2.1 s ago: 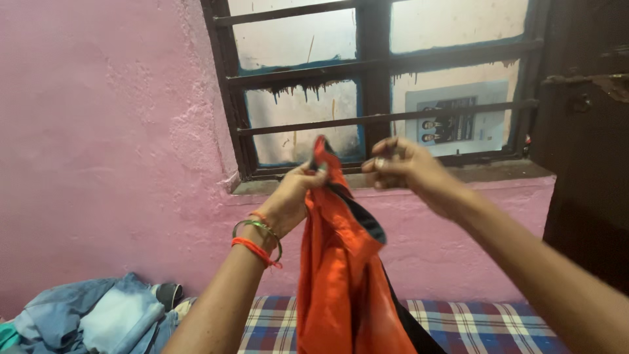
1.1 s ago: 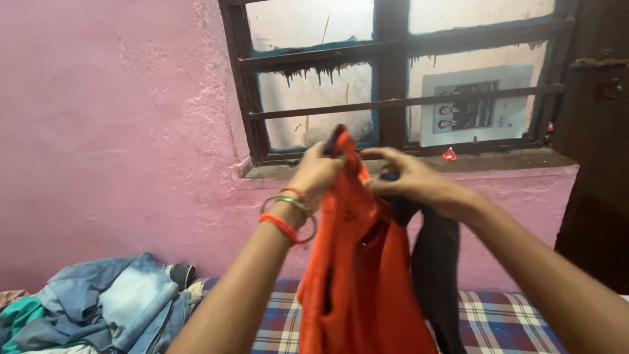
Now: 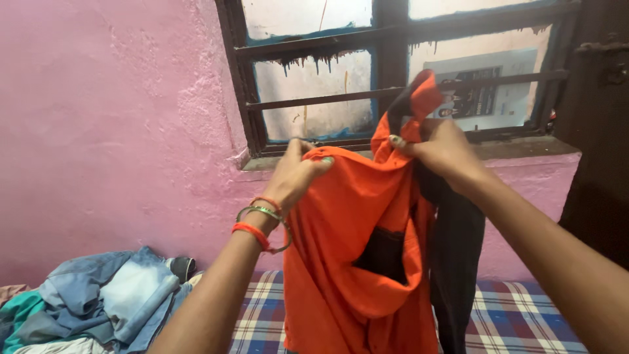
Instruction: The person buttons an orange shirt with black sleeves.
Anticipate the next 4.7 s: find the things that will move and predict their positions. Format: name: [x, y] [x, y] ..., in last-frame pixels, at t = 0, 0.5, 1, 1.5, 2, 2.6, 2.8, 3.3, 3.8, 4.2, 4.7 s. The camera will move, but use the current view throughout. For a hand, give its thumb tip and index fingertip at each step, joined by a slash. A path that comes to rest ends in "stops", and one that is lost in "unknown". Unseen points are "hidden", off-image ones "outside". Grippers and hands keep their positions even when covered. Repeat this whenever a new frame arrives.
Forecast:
orange shirt with black sleeves: [374, 270] [370, 262] [368, 269] [383, 269] [387, 264] [349, 291] [363, 285] [360, 294] [360, 290] [374, 295] [387, 269]
left hand: [326, 163]/[312, 154] [317, 150]/[306, 151] [356, 137]/[363, 140] [364, 139]/[359, 124] [321, 178]/[316, 176] [226, 132]/[221, 132] [212, 126]/[200, 128] [181, 146]/[184, 155] [226, 192]/[230, 180] [238, 148]/[237, 151] [271, 163]/[265, 162]
right hand: [393, 142]/[404, 145] [437, 167]/[430, 139] [363, 173]/[367, 167] [392, 158]/[384, 151] [436, 149]/[421, 140] [482, 129]/[489, 124] [528, 95]/[533, 100] [478, 183]/[483, 166] [540, 102]/[543, 105] [486, 188]/[489, 177] [473, 152]/[472, 152]

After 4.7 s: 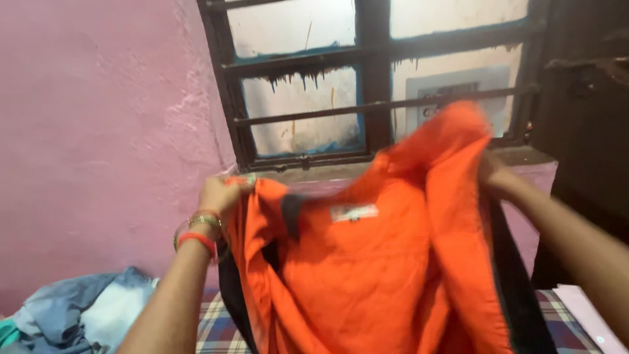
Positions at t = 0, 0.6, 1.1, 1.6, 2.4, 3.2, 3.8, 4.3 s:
orange shirt with black sleeves: [374, 285] [372, 348] [363, 351] [371, 347] [375, 331] [369, 339] outside [353, 346]
left hand: [253, 181]/[247, 181] [301, 243]/[283, 235] outside [265, 326]/[257, 324] [353, 344]/[342, 348] outside outside [312, 347]/[312, 334]
right hand: [451, 165]/[451, 165] [400, 229]/[407, 227] [354, 335]/[360, 327] outside outside/[373, 349] outside outside/[375, 345] [347, 340]/[351, 341]

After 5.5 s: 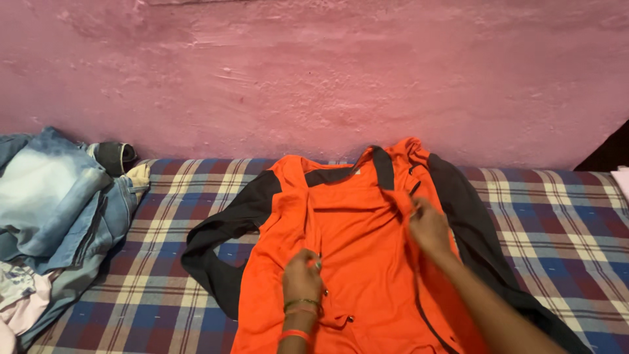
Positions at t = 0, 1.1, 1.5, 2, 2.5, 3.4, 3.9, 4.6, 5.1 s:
orange shirt with black sleeves: [359, 265] [361, 281] [360, 283] [364, 277] [370, 253] [352, 250] [352, 249] [354, 242] [352, 242]
left hand: [312, 267]/[313, 255] [295, 229]/[297, 236] [303, 240]/[289, 229] [333, 266]/[317, 234] [310, 161]/[302, 167] [312, 230]/[285, 213] [322, 243]/[318, 221] [325, 243]/[309, 224] [323, 252]/[318, 235]
right hand: [410, 211]/[410, 203] [413, 229]/[409, 230] [394, 246]/[411, 246] [396, 255]/[393, 249] [389, 156]/[386, 159] [356, 245]/[363, 218] [353, 208]/[359, 196] [348, 180]/[349, 176] [350, 242]/[360, 224]

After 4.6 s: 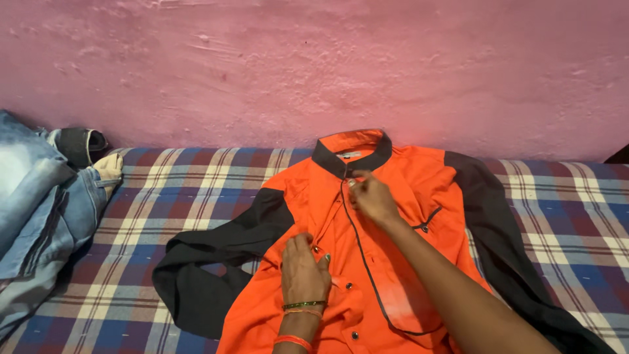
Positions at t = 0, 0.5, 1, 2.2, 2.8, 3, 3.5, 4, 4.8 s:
left hand: [326, 258]/[308, 236] [323, 267]/[317, 248] [344, 252]/[334, 238] [361, 262]/[359, 265] [357, 259]/[357, 259] [359, 259]/[358, 259] [356, 259]/[356, 259] [354, 259]/[355, 257] [359, 260]/[351, 261]
right hand: [352, 184]/[353, 179] [354, 256]/[366, 236] [358, 254]/[369, 240] [378, 253]/[381, 250] [374, 259]/[372, 251] [373, 260]/[371, 252] [374, 251]/[368, 258] [368, 260]/[365, 256] [367, 266]/[367, 263]

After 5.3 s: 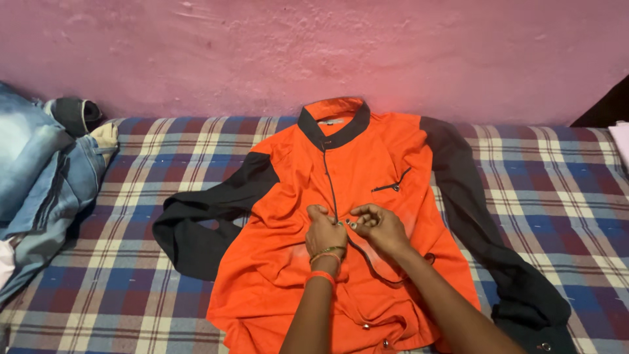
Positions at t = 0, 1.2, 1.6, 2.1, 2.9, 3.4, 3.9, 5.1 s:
left hand: [341, 223]/[325, 211] [332, 224]/[330, 212] [342, 271]/[336, 263] [341, 252]/[338, 250] [339, 241]/[337, 242] [338, 237]/[336, 235] stops
right hand: [353, 226]/[352, 215] [386, 215]/[394, 195] [410, 233]/[401, 213] [377, 235]/[381, 232] [347, 244]/[355, 231] [359, 251]/[359, 233] [360, 228]/[361, 228] [353, 234]/[348, 233]

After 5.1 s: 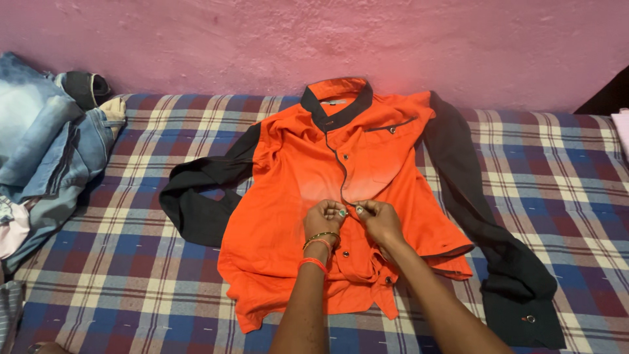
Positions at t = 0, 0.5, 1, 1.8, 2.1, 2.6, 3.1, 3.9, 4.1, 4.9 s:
right hand: [358, 209]/[353, 208] [352, 214]/[353, 211] [353, 210]/[351, 209] [353, 211]/[350, 210] [346, 220]/[347, 213] [344, 225]/[349, 208] [349, 212]/[349, 210] stops

